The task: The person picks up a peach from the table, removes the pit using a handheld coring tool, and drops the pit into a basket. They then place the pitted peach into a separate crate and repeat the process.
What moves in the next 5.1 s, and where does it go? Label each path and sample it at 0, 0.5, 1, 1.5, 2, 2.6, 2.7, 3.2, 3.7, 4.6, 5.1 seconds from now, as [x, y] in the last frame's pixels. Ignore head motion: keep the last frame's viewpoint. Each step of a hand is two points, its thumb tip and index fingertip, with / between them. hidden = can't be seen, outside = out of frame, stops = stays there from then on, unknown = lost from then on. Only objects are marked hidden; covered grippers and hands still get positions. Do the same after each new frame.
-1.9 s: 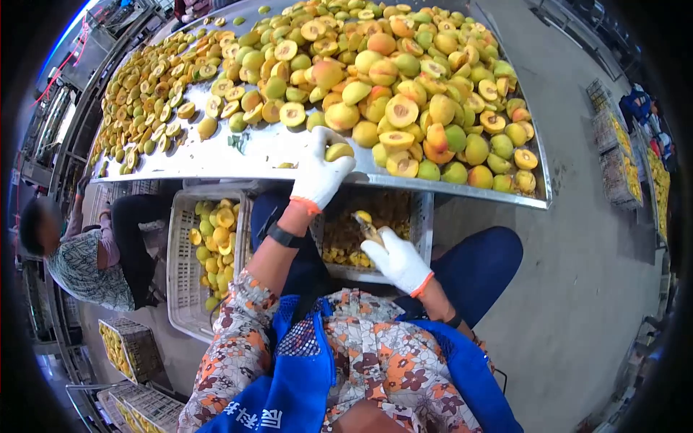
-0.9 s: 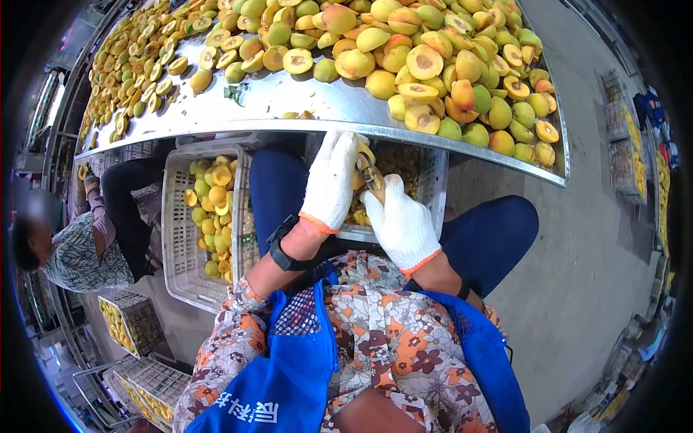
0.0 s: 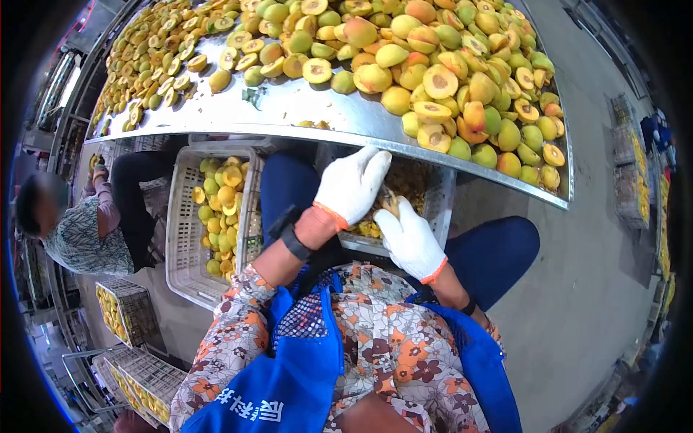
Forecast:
metal coring tool with wooden handle: [389, 201] [393, 197] [385, 215] [388, 217] [387, 214] [386, 205] [382, 206] [373, 211] [371, 207] [372, 206] [375, 200]
yellow-green peach half: [385, 170] [388, 173] [387, 191] [386, 192] [388, 193] [387, 182] [383, 185] [375, 187] [374, 188] [378, 185] [308, 168]
left hand: [385, 160]/[382, 163] [379, 165]/[386, 162] [391, 166]/[388, 181] [390, 171]/[387, 185] [380, 169]/[393, 184] [376, 166]/[392, 168] [372, 165]/[386, 170] [364, 169]/[376, 174] [365, 166]/[378, 177] [368, 158]/[385, 179] [289, 143]/[312, 147]
right hand: [378, 221]/[382, 212] [382, 209]/[392, 204] [380, 232]/[386, 222] [376, 233]/[385, 230] [381, 228]/[383, 226] [377, 219]/[379, 222] [375, 221]/[376, 227] [371, 223]/[368, 234] [371, 218]/[369, 235] [375, 218]/[371, 235] [375, 226]/[371, 227]

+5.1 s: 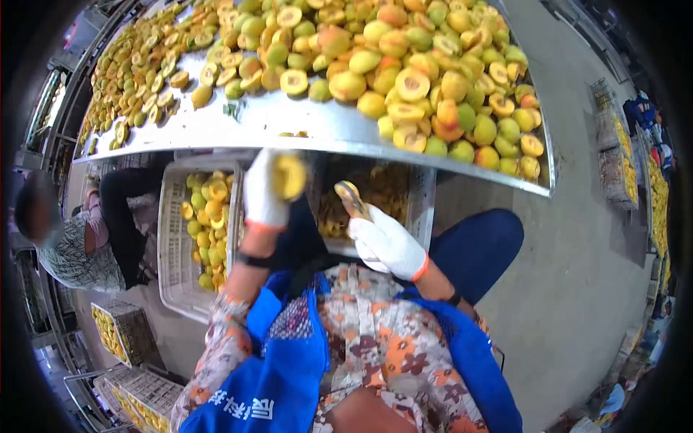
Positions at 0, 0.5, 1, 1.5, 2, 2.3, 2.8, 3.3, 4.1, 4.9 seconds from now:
metal coring tool with wooden handle: [353, 202] [363, 210] [373, 192] [365, 186] [360, 197] [367, 200] [368, 205] [365, 200] [351, 201] [382, 215]
orange-yellow peach half: [346, 87] [350, 85] [342, 145] [345, 171] [348, 181] [352, 173] [364, 181] [365, 184] [355, 177] hidden
left hand: [269, 153]/[291, 156] [353, 102]/[342, 75] [332, 134]/[348, 121] [327, 160]/[349, 150] [340, 164]/[355, 155] [355, 164]/[363, 156] [358, 163]/[365, 170] [355, 163]/[367, 168] [325, 158]/[354, 168] [407, 126]/[402, 100]
right hand: [355, 227]/[352, 228] [360, 229]/[368, 227] [367, 213]/[376, 201] [354, 206]/[370, 194] [352, 215]/[365, 200] [357, 214]/[366, 202] [363, 239]/[355, 218] [369, 213]/[365, 228] [356, 213]/[353, 226] [382, 232]/[389, 223]

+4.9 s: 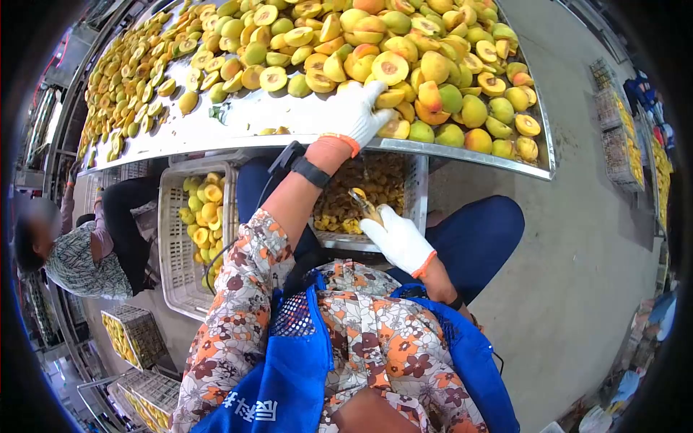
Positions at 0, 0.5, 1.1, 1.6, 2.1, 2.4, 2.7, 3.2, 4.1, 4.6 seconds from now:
metal coring tool with wooden handle: [366, 207] [357, 190] [345, 203] [349, 205] [347, 209] [358, 198] [347, 208] [346, 215] [354, 193] [346, 200]
yellow peach half: [390, 99] [333, 176] [318, 187] [329, 194] [325, 195] [327, 198] [328, 199] [328, 204] [345, 173] [347, 179]
left hand: [386, 112]/[378, 86] [326, 194]/[335, 148] [295, 176]/[337, 171] [308, 179]/[345, 183] [306, 173]/[345, 182] [307, 177]/[343, 186] [308, 177]/[349, 187] [318, 175]/[340, 198] [333, 158]/[352, 155] [336, 161]/[342, 164]
right hand: [366, 225]/[375, 215] [349, 207]/[364, 194] [336, 219]/[353, 205] [341, 220]/[357, 207] [342, 225]/[358, 211] [349, 215]/[365, 206] [341, 223]/[359, 212] [341, 229]/[361, 220] [347, 216]/[349, 211] [344, 213]/[336, 216]

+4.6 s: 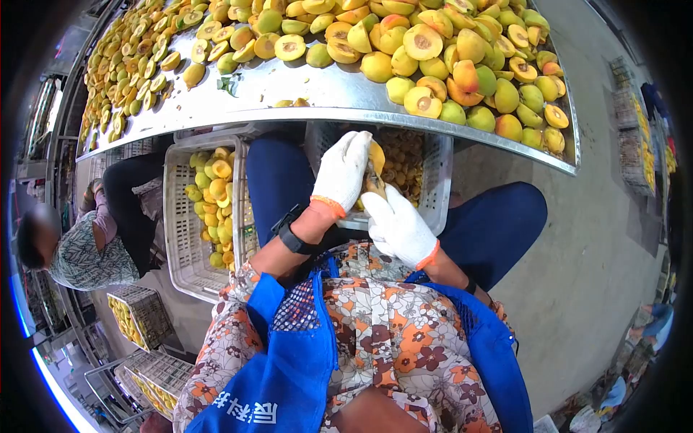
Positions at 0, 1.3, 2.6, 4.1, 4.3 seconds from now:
metal coring tool with wooden handle: [375, 182] [349, 173] [384, 187] [383, 171] [384, 170]
yellow peach half: [375, 158] [348, 150] hidden hidden hidden
golden peach half: [342, 52] [342, 52] [342, 52] [359, 154] [362, 154]
left hand: [365, 139]/[370, 142] [317, 125]/[353, 136] [218, 147]/[218, 141] [352, 181]/[361, 122] [357, 182]/[365, 123]
right hand: [373, 196]/[363, 199] [360, 186]/[357, 203] [380, 205]/[395, 194] [374, 191]/[393, 181] [375, 189]/[391, 180]

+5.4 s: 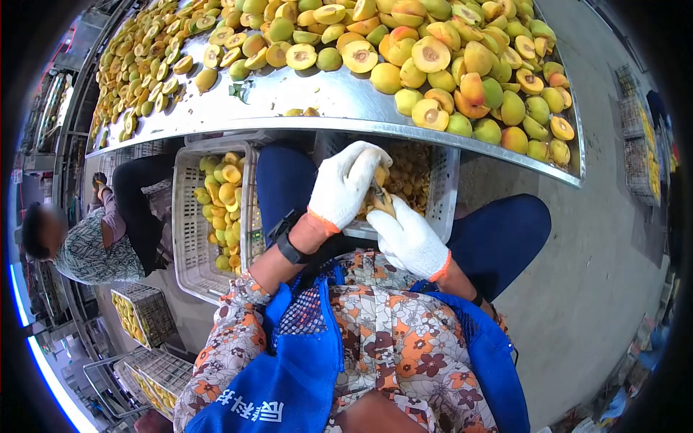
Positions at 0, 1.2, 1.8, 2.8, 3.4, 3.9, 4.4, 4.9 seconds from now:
metal coring tool with wooden handle: [382, 200] [366, 185] [372, 180] [392, 178] [371, 182] [376, 193] [376, 201] [387, 191]
golden peach half: [380, 173] [372, 164] [346, 158] hidden hidden hidden hidden hidden
greenish-yellow peach half: [301, 56] [301, 56] [301, 56] [298, 59] [344, 161] [355, 178] [360, 191] [363, 183]
left hand: [375, 155]/[385, 166] [361, 138]/[382, 156] [333, 119]/[363, 142] [308, 76]/[296, 62] [326, 169]/[347, 133] [341, 173]/[364, 152] [359, 157]/[380, 176] [373, 147]/[392, 161]
right hand: [372, 217]/[372, 213] [372, 200]/[368, 220] [372, 207]/[370, 214] [386, 197]/[387, 196] [360, 202]/[377, 188] [368, 214]/[387, 201] [374, 217]/[393, 207] [379, 211]/[377, 203]

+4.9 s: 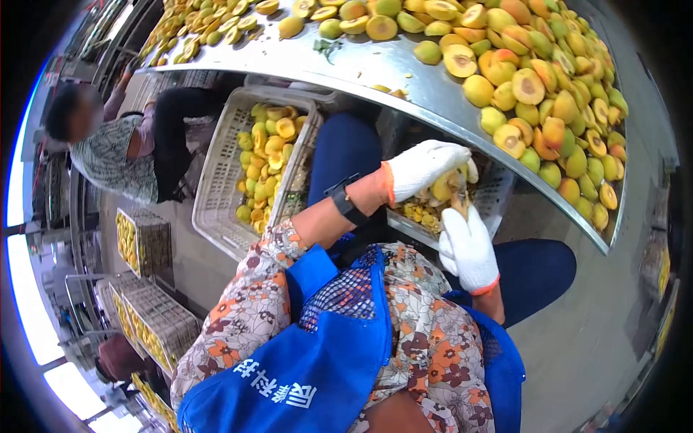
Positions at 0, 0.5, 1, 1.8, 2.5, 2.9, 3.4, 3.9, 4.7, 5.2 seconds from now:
metal coring tool with wooden handle: [459, 198] [455, 198] [449, 196] [432, 194] [434, 206] [453, 191] [460, 188] [453, 184] [458, 183] [454, 193]
greenish-yellow peach half: [447, 183] [442, 163] [461, 175] [455, 182] hidden hidden hidden hidden hidden hidden
pale yellow peach half: [460, 61] [460, 61] [460, 61] [460, 61] [460, 61] [459, 73] [431, 145] [445, 162] [449, 161] [452, 154]
left hand: [468, 153]/[474, 171] [459, 164]/[460, 163] [451, 158]/[455, 165] [439, 154]/[450, 169] [455, 69]/[462, 42] [463, 81]/[458, 57] [436, 134]/[446, 126] [437, 140]/[448, 136] [444, 144]/[452, 132] [454, 157]/[455, 130]
right hand: [447, 215]/[445, 206] [446, 213]/[441, 218] [442, 207]/[437, 212] [434, 207]/[427, 228] [429, 222]/[436, 221] [443, 210]/[449, 208] [443, 208]/[455, 194] [434, 204]/[455, 196] [442, 201]/[460, 192] [443, 201]/[453, 193]

